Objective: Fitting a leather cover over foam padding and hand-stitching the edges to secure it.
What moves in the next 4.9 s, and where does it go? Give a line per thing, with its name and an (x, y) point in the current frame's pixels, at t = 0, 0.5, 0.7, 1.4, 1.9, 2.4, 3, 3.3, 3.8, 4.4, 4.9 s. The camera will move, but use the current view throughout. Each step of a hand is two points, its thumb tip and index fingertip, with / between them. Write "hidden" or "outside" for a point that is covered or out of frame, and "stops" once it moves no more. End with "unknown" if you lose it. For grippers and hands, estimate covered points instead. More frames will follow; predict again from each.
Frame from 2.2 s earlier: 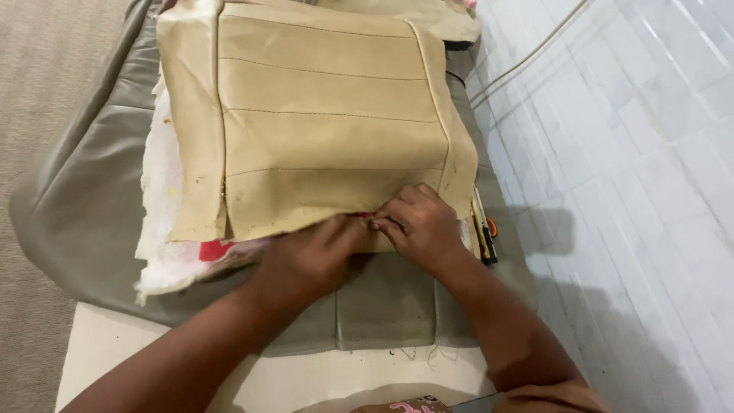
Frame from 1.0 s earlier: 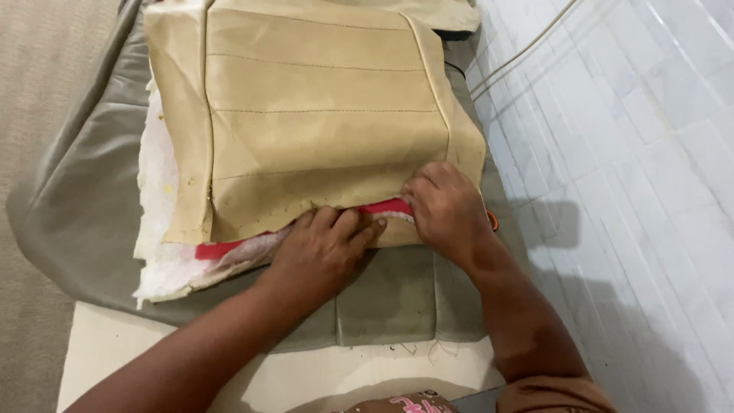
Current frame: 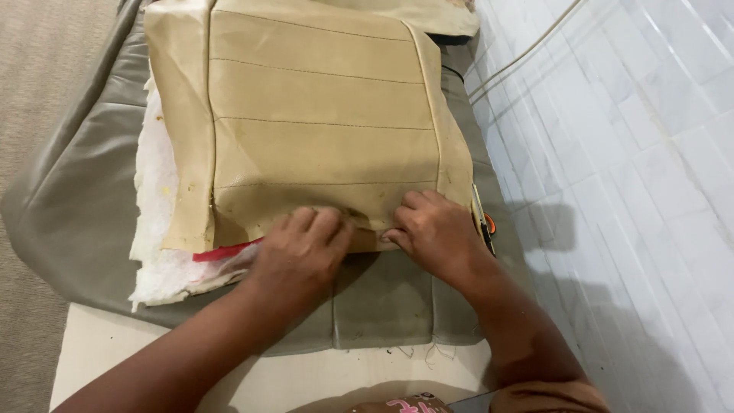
left hand: (347, 242)/(346, 230) (330, 229)/(327, 231) (329, 231)/(332, 222) (331, 218)/(326, 222) (347, 264)/(361, 224) (354, 251)/(355, 242) (356, 244)/(360, 235) (324, 237)/(336, 229) (288, 261)/(255, 251) (247, 238)/(237, 245) (246, 236)/(239, 233)
right hand: (385, 234)/(409, 231) (386, 235)/(406, 231) (385, 236)/(407, 231) (385, 234)/(406, 229) (385, 237)/(408, 230) (381, 228)/(395, 243) (403, 233)/(407, 218) (353, 249)/(352, 233) (336, 239)/(329, 217) (288, 246)/(299, 223) (309, 221)/(310, 224)

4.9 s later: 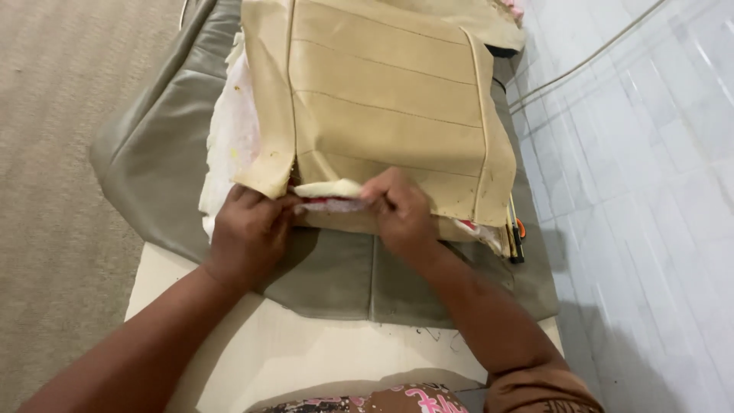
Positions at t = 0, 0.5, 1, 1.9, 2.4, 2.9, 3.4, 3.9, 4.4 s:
beige leather cover: (378, 112) (375, 109) (375, 114) (377, 117) (380, 115) (395, 110) (405, 98) (387, 104) (380, 104)
left hand: (299, 203)/(293, 199) (275, 196)/(260, 178) (250, 204)/(255, 191) (274, 186)/(253, 181) (280, 196)/(229, 198) (388, 247)/(407, 176) (420, 246)/(421, 216) (418, 237)/(416, 204) (416, 255)/(402, 236)
right hand: (366, 193)/(363, 197) (339, 221)/(355, 192) (325, 207)/(329, 213) (346, 228)/(355, 198) (374, 217)/(375, 198) (386, 214)/(388, 211) (424, 200)/(428, 183) (444, 169)/(444, 151) (434, 154)/(434, 148)

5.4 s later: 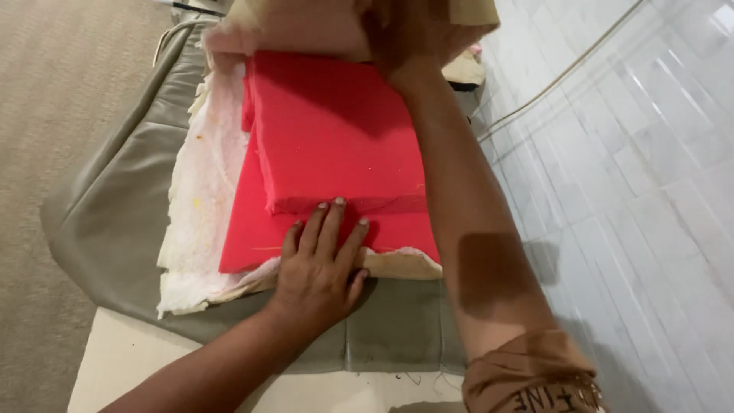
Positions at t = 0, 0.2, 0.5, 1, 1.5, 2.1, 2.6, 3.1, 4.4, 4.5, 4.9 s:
beige leather cover: (344, 25) (335, 21) (356, 21) (393, 45) stops
thin red foam sheet: (266, 233) (266, 233) (266, 233) (266, 233) (266, 233) (266, 233) (266, 233) (266, 233) (347, 225) (342, 224) (339, 222)
left hand: (362, 271)/(364, 220) (362, 273)/(362, 224) (362, 272)/(361, 225) (321, 212)/(280, 161) (288, 194)/(269, 142) (286, 195)/(270, 156) (278, 193)/(271, 162) (263, 180)/(248, 148) (234, 92)/(246, 92) (230, 100)/(242, 116) (243, 128)/(247, 114)
right hand: (387, 10)/(418, 1) (355, 30)/outside (394, 81)/(409, 56) (432, 147)/(445, 122) (432, 163)/(439, 146) (422, 180)/(445, 144) (423, 180)/(443, 148) (416, 184)/(440, 150) (445, 156)/(416, 163) (425, 155)/(411, 158) (415, 143)/(411, 132)

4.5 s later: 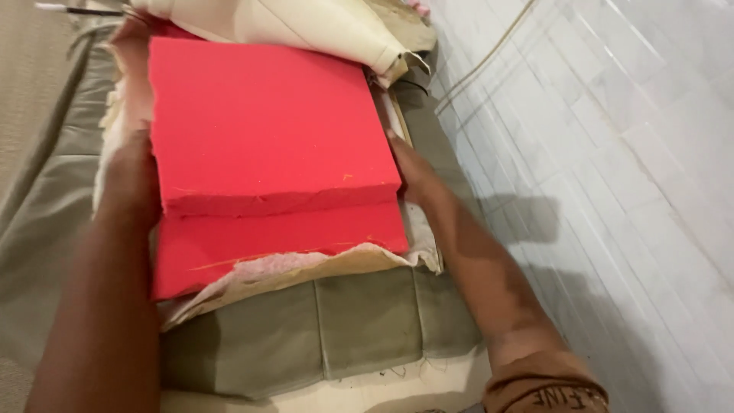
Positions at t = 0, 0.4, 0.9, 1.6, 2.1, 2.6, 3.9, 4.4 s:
beige leather cover: (298, 23) (298, 23) (298, 23) (273, 8) (348, 34) (241, 219) (262, 187) (260, 187)
thin red foam sheet: (282, 234) (286, 228) (286, 240) (178, 311) stops
left hand: (142, 113)/(165, 127) (174, 138)/(175, 121) (165, 140)/(166, 147) (358, 243)/(356, 172) (349, 240)/(355, 175) (368, 309)/(349, 265) (320, 284)/(313, 284) (321, 275)/(320, 264)
right hand: (377, 136)/(365, 141) (367, 124)/(362, 112) (382, 112)/(371, 115) (414, 33)/(400, 45) (420, 90)/(418, 64) (379, 221)/(379, 184) (333, 255)/(321, 253) (322, 257)/(334, 253)

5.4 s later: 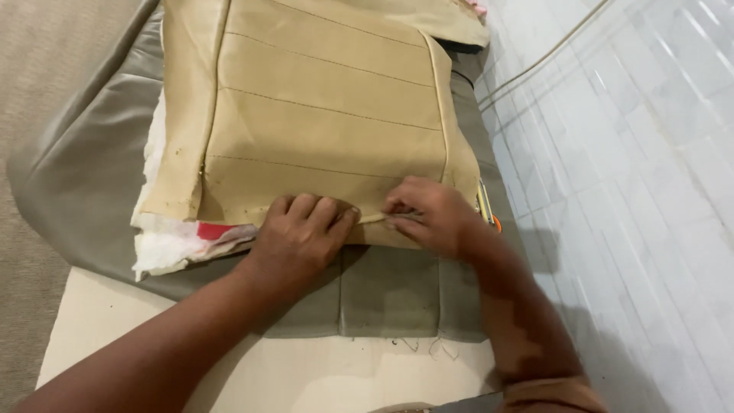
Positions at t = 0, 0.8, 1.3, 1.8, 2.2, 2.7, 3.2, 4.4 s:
left hand: (348, 230)/(352, 216) (352, 238)/(354, 227) (348, 234)/(352, 222) (349, 235)/(349, 225) (346, 233)/(344, 231) (342, 231)/(342, 230) stops
right hand: (391, 222)/(394, 213) (394, 218)/(397, 210) (396, 208)/(397, 210) (393, 206)/(392, 205) (395, 204)/(394, 205) (398, 201)/(404, 197) (408, 202)/(415, 202) (422, 216)/(432, 213)

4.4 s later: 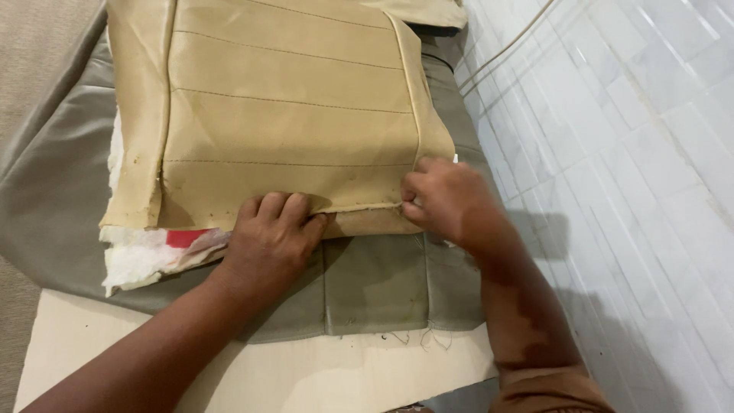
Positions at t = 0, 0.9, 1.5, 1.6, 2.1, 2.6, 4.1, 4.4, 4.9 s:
left hand: (324, 221)/(315, 226) (257, 225)/(251, 214) (255, 250)/(219, 239) (251, 246)/(230, 224) (230, 228)/(222, 222) (233, 271)/(228, 204) (230, 232)/(202, 187) (208, 209)/(166, 211) (181, 234)/(171, 203)
right hand: (405, 205)/(415, 201) (320, 231)/(337, 210) (271, 208)/(277, 203) (277, 204)/(276, 198) (273, 213)/(266, 210) (254, 215)/(256, 197) (249, 224)/(232, 213) (245, 224)/(231, 215) (261, 215)/(229, 216)

